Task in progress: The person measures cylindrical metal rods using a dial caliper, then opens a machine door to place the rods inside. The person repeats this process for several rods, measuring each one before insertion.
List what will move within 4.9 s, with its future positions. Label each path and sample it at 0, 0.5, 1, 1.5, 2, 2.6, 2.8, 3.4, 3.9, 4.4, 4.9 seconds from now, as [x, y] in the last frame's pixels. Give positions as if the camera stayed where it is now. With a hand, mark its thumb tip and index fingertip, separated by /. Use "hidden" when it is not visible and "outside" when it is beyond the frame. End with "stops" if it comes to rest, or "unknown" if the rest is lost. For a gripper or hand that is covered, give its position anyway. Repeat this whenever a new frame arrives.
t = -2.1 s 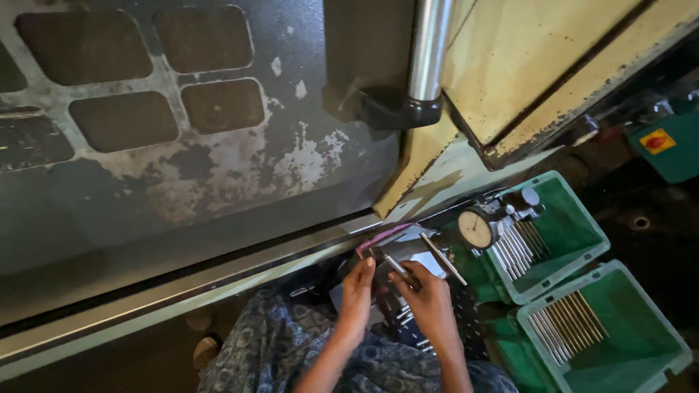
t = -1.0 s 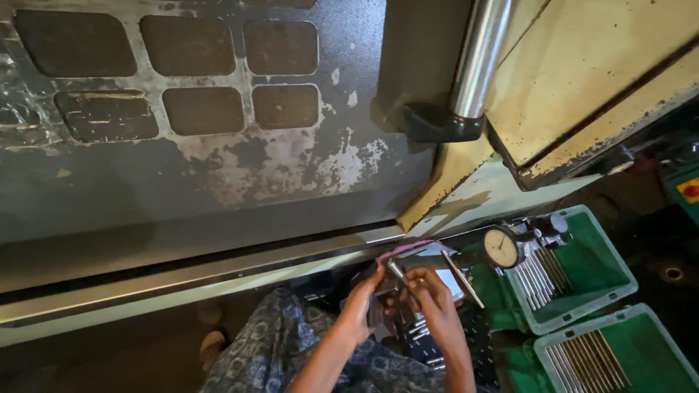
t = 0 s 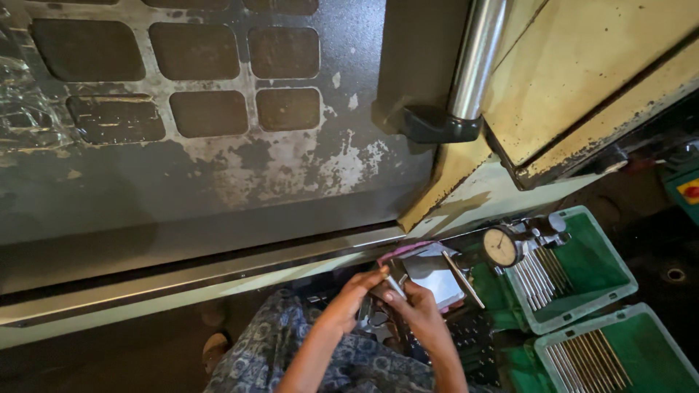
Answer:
machined steel rod: [395, 287] [386, 295] [394, 279] [363, 285] [409, 266] [387, 276] [384, 275] [378, 275] [399, 272] [371, 289] [385, 276]
flat slotted metal snap gauge: [378, 293] [369, 295] [355, 271] [362, 244] [389, 283] [359, 304] [355, 303] [353, 306] [358, 309] [366, 274] [376, 275]
left hand: [382, 270]/[392, 278] [377, 271]/[381, 282] [349, 245]/[359, 260] [348, 247]/[365, 247] [359, 256]/[367, 266] [371, 268]/[374, 280] [369, 269]/[373, 283] [365, 277]/[374, 277] [372, 270]/[373, 286] [350, 260]/[365, 266] [359, 258]/[369, 263]
right hand: [388, 294]/[384, 294] [373, 305]/[376, 314] [378, 288]/[377, 287] [359, 295]/[360, 286] [409, 276]/[403, 278] [405, 284]/[396, 276] [400, 294]/[397, 279] [387, 294]/[384, 287] [395, 277]/[392, 281] [369, 293]/[376, 274] [376, 286]/[386, 273]

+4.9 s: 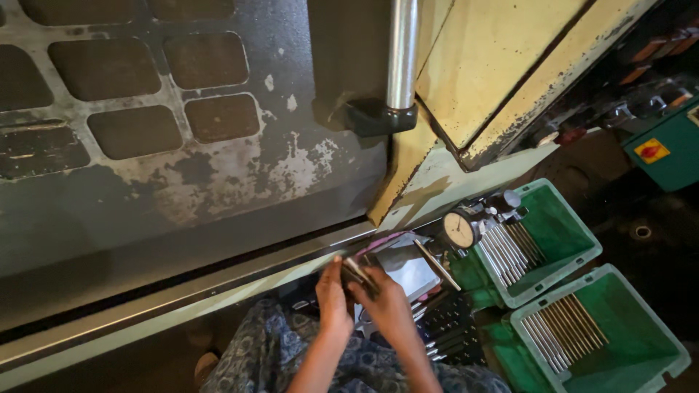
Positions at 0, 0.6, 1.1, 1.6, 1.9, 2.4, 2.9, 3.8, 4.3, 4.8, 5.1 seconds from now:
machined steel rod: [360, 274] [441, 251] [453, 264] [415, 274] [414, 270] [410, 266] [417, 255] [516, 233] [483, 243] hidden hidden
flat slotted metal snap gauge: [351, 275] [429, 253] stops
left hand: [335, 260]/[345, 263] [353, 267]/[358, 265] [349, 269]/[353, 267] [348, 272]/[353, 271] [347, 273]/[351, 272] [344, 273]/[349, 270] [344, 272]/[349, 272] [346, 282]/[351, 285] [419, 346]/[420, 337] [423, 331]/[418, 325] [418, 336]/[414, 331]
right hand: [353, 286]/[362, 271] [430, 259]/[443, 254] [446, 262]/[456, 261] [409, 274]/[409, 268] [397, 278]/[403, 273] [399, 270]/[405, 264] [403, 261]/[409, 258] [504, 243]/[511, 234] [469, 227]/[480, 231] [464, 248]/[475, 244] [466, 247]/[477, 244]

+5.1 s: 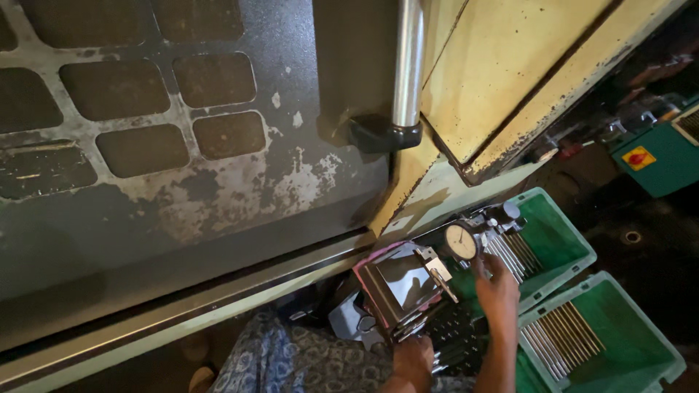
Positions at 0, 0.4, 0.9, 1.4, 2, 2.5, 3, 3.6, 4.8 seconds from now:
plain steel rod: hidden [433, 324] [433, 318] [382, 294] [396, 288] [411, 299] [396, 302] stops
left hand: [428, 350]/[424, 345] [445, 331]/[439, 327] [446, 313]/[442, 300] [360, 279]/[370, 273] [378, 256]/[368, 233] [438, 42]/[415, 26] [430, 41]/[410, 27] stops
right hand: [475, 260]/[486, 256] [488, 268]/[484, 270] [441, 318]/[428, 295] [390, 331]/[380, 307] [381, 288]/[382, 274] [396, 290]/[400, 276] [378, 292]/[382, 279] [380, 291]/[386, 274] [388, 285]/[389, 269]

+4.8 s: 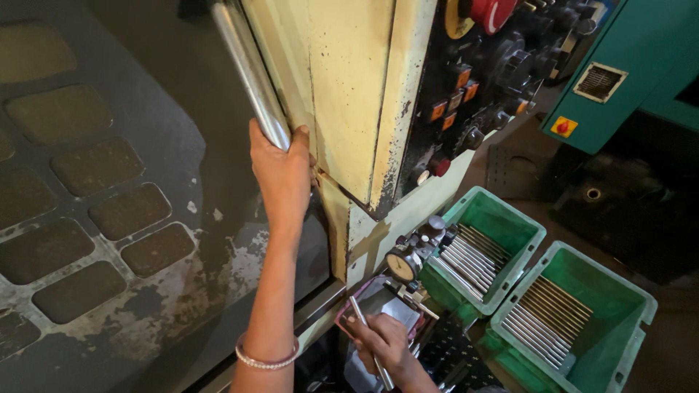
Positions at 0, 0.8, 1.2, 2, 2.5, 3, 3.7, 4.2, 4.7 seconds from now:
plain steel rod: [370, 342] [376, 318] [374, 317] [373, 312] [372, 310] stops
right hand: [359, 333]/[353, 318] [370, 305]/[351, 300] [369, 303]/[349, 297] [371, 300]/[348, 298] [371, 297]/[346, 298] stops

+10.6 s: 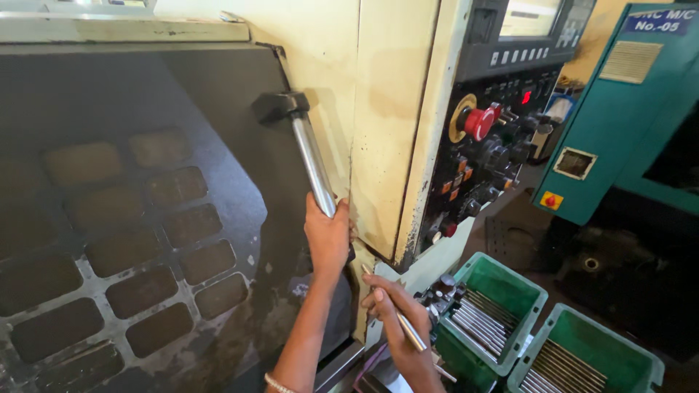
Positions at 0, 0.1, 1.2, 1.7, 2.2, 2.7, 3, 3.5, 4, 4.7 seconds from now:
plain steel rod: [394, 309] [393, 310] [398, 326] [302, 228] [289, 232] [291, 238] [296, 236] [308, 225] [321, 223] [313, 229]
left hand: [345, 199]/[335, 203] [343, 198]/[333, 202] [327, 204]/[314, 210] [220, 234]/[210, 207] [214, 237]/[185, 202] [215, 239]/[186, 203] [216, 236]/[186, 198] [227, 225]/[197, 185] [235, 218]/[205, 178] [223, 221]/[192, 182]
right hand: [380, 293]/[367, 281] [377, 294]/[366, 282] [379, 304]/[370, 287] [287, 219]/[301, 187] [273, 217]/[288, 186] [278, 220]/[295, 192] [279, 220]/[297, 190] [293, 209]/[307, 181] [304, 204]/[320, 179] [298, 210]/[311, 183]

